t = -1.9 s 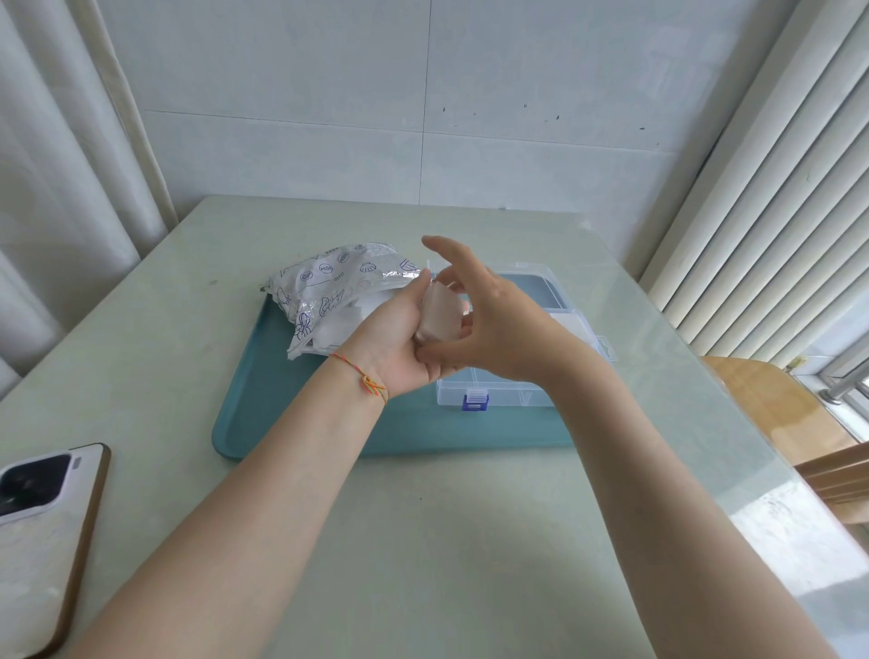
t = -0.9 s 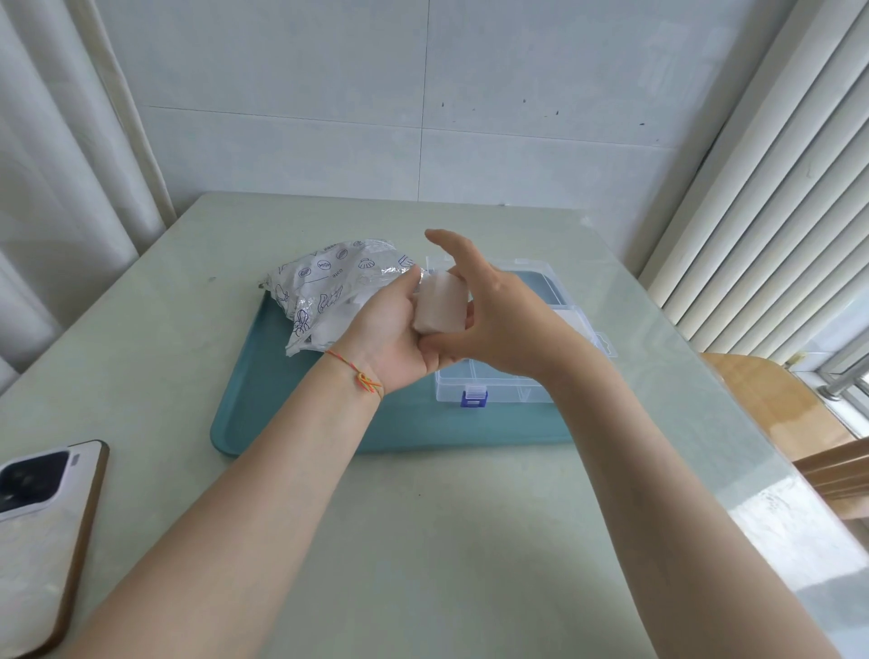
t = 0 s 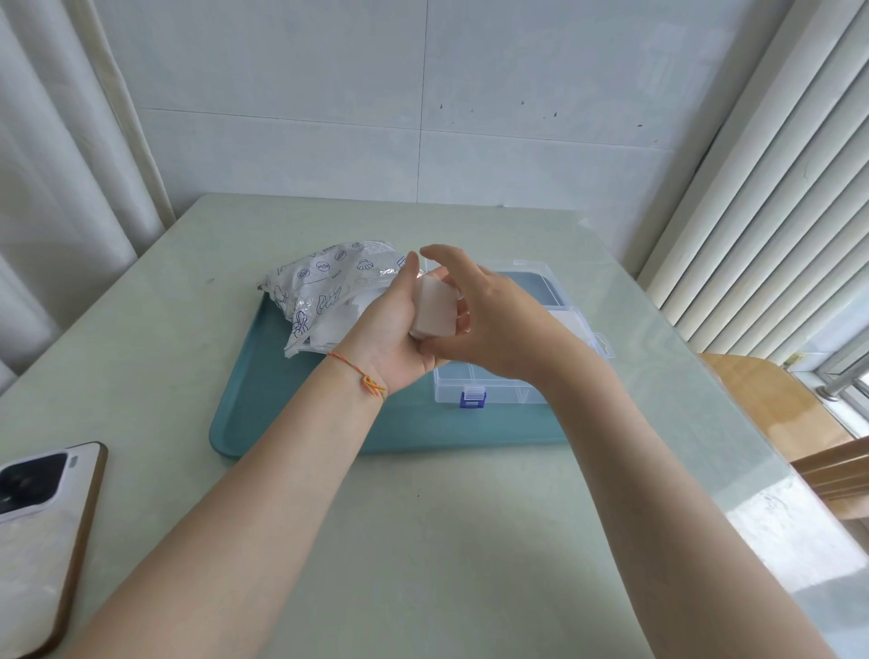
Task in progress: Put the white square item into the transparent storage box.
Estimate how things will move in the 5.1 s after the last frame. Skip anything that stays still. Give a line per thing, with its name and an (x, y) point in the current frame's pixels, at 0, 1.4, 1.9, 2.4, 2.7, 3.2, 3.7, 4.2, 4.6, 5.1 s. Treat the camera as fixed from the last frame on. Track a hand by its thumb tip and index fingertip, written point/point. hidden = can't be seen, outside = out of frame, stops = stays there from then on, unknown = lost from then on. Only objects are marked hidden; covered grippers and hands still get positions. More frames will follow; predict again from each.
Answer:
stack of white square pads: (434, 308) (448, 313) (527, 277) (546, 290) (521, 299) (469, 354) (457, 378) stops
left hand: (418, 255)/(469, 275) (442, 244)/(496, 298) (530, 271)/(526, 271) (544, 292)/(527, 276) (521, 297)/(501, 276) (434, 347)/(436, 359) (425, 362)/(447, 361) (423, 331)/(432, 333) (307, 307)/(318, 305) (306, 300)/(314, 302)
right hand: (420, 338)/(423, 251) (459, 300)/(448, 270) (542, 274)/(559, 258) (571, 292)/(574, 287) (544, 299)/(540, 293) (491, 350)/(475, 347) (470, 370)/(453, 364) (468, 337)/(479, 348) (369, 317)/(378, 333) (368, 312)/(376, 315)

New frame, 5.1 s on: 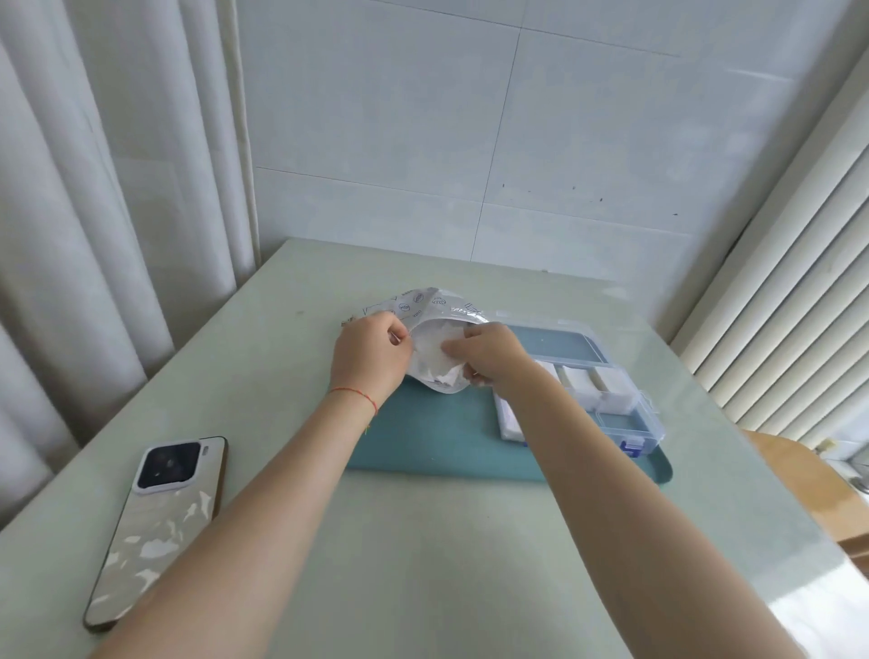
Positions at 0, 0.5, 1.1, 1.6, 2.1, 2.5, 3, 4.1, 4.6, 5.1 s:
stack of white square pads: (443, 349) (475, 378) (512, 343) (513, 340) (515, 365) (508, 351) (490, 374) (494, 368) (490, 378) (494, 380)
left hand: (400, 337)/(405, 339) (469, 327)/(490, 366) (495, 334)/(517, 343) (487, 338)/(490, 345) (501, 358)/(510, 360) (493, 349)/(512, 348) (523, 349)/(519, 352) (516, 322)/(531, 339) (507, 314)/(515, 346) (514, 309)/(546, 358)
right hand: (445, 353)/(453, 356) (485, 367)/(483, 365) (521, 349)/(535, 355) (544, 343)/(546, 349) (517, 353)/(531, 352) (525, 332)/(535, 336) (497, 383)/(499, 327) (483, 399)/(480, 342) (478, 412)/(474, 346) (503, 360)/(495, 357)

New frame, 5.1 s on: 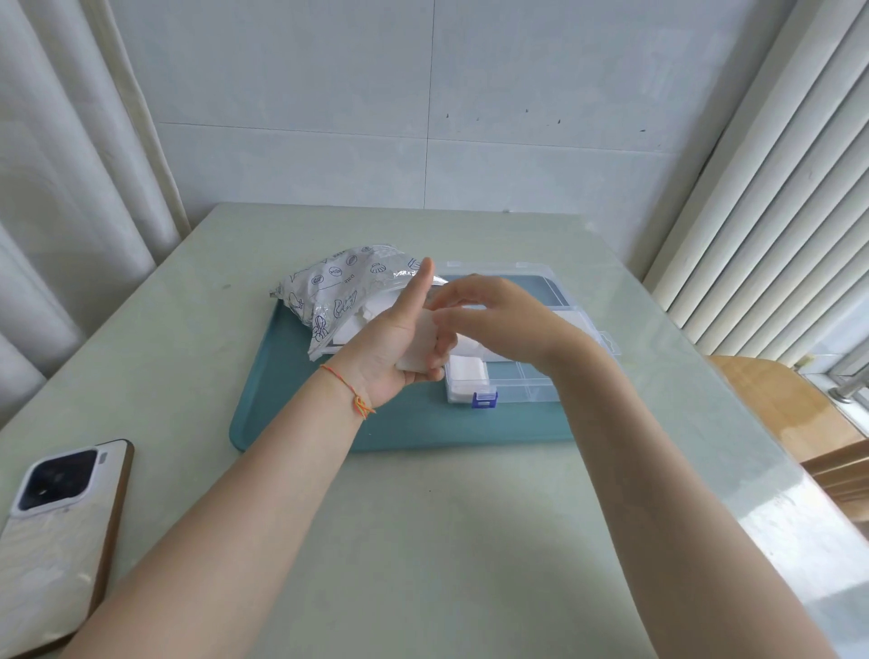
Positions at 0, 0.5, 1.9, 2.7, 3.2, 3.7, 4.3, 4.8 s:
stack of white square pads: (420, 342) (478, 335) hidden (467, 374) stops
stack of white square pads: hidden hidden hidden (388, 303) (453, 315) (440, 318) (443, 319) (441, 308)
left hand: (435, 257)/(480, 310) (443, 327)/(443, 331) (342, 305)/(348, 304) (353, 293)/(349, 288) (441, 300)/(445, 308) (430, 282)/(478, 301) (438, 292)/(467, 287) (427, 293)/(451, 296)
right hand: (434, 318)/(427, 315) (503, 319)/(499, 319) (371, 331)/(399, 336) (413, 300)/(424, 308) (458, 303)/(481, 310) (459, 299)/(468, 306) (427, 307)/(456, 307) (469, 299)/(468, 310)

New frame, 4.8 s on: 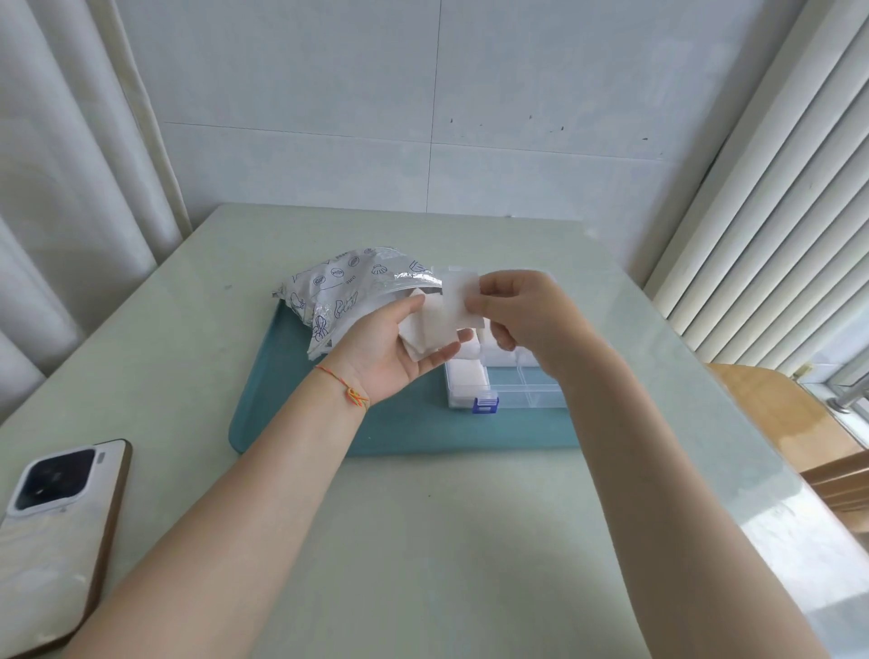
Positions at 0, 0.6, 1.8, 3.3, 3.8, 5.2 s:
stack of white square pads: (443, 312) (438, 310) (448, 298) (452, 302) (444, 306) (417, 348)
left hand: (429, 298)/(453, 300) (435, 287)/(442, 294) (431, 292)/(457, 298) (436, 309)/(436, 308) (446, 292)/(457, 294) (456, 325)/(451, 309)
right hand: (471, 304)/(470, 315) (448, 298)/(468, 313) (454, 299)/(461, 307) (477, 300)/(463, 302) (447, 301)/(449, 289) (411, 374)/(412, 295)

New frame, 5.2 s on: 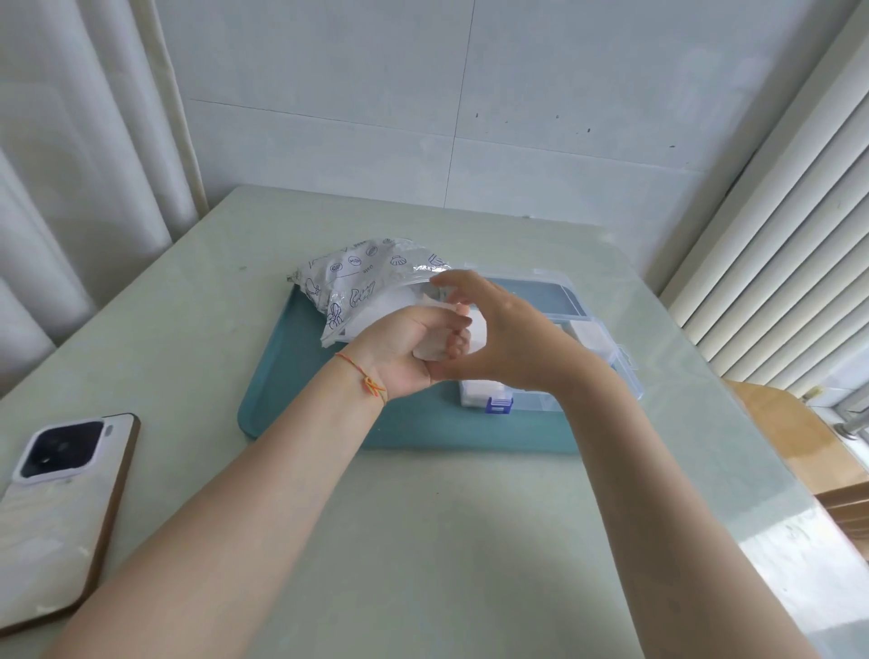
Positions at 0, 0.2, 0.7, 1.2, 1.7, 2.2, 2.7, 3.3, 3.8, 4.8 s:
stack of white square pads: (434, 342) (446, 342) (437, 342) (435, 343) (435, 344) (437, 339) (431, 334) (440, 346) (443, 346) (521, 336)
left hand: (475, 321)/(471, 305) (478, 314)/(486, 300) (474, 316)/(476, 306) (476, 315)/(472, 297) (476, 316)/(470, 302) (477, 307)/(469, 294) (469, 306)/(469, 293) (480, 317)/(478, 309) (480, 322)/(491, 309) (477, 294)/(480, 305)
right hand: (428, 368)/(432, 288) (429, 362)/(432, 298) (427, 371)/(433, 300) (437, 361)/(438, 294) (421, 360)/(429, 303) (433, 356)/(435, 292) (431, 349)/(431, 291) (421, 368)/(432, 294) (423, 369)/(431, 297) (529, 319)/(533, 314)

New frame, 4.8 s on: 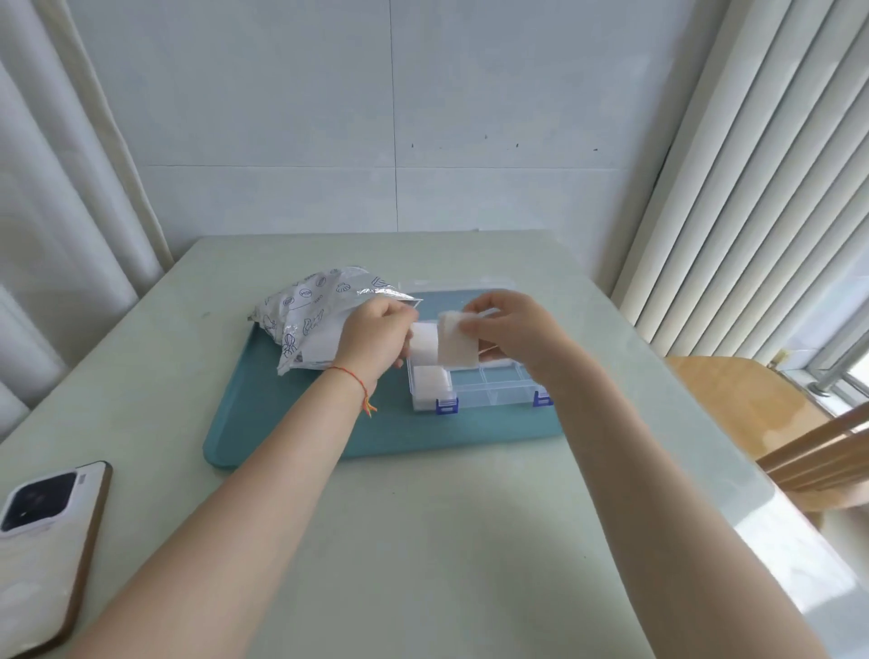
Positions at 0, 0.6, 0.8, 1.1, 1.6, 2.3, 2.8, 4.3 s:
stack of white square pads: (458, 340) (431, 378) (433, 385) stops
left hand: (414, 307)/(418, 317) (404, 361)/(416, 360) (403, 361)/(424, 365) (413, 375)/(425, 375) (412, 372)/(430, 368) (311, 331)/(314, 317) (308, 316)/(308, 320) (395, 319)/(395, 325)
right hand: (463, 323)/(465, 318) (431, 367)/(445, 365) (428, 373)/(445, 377) (434, 376)/(450, 381) (451, 368)/(450, 377) (383, 328)/(379, 326) (319, 343)/(364, 311) (435, 295)/(434, 307)

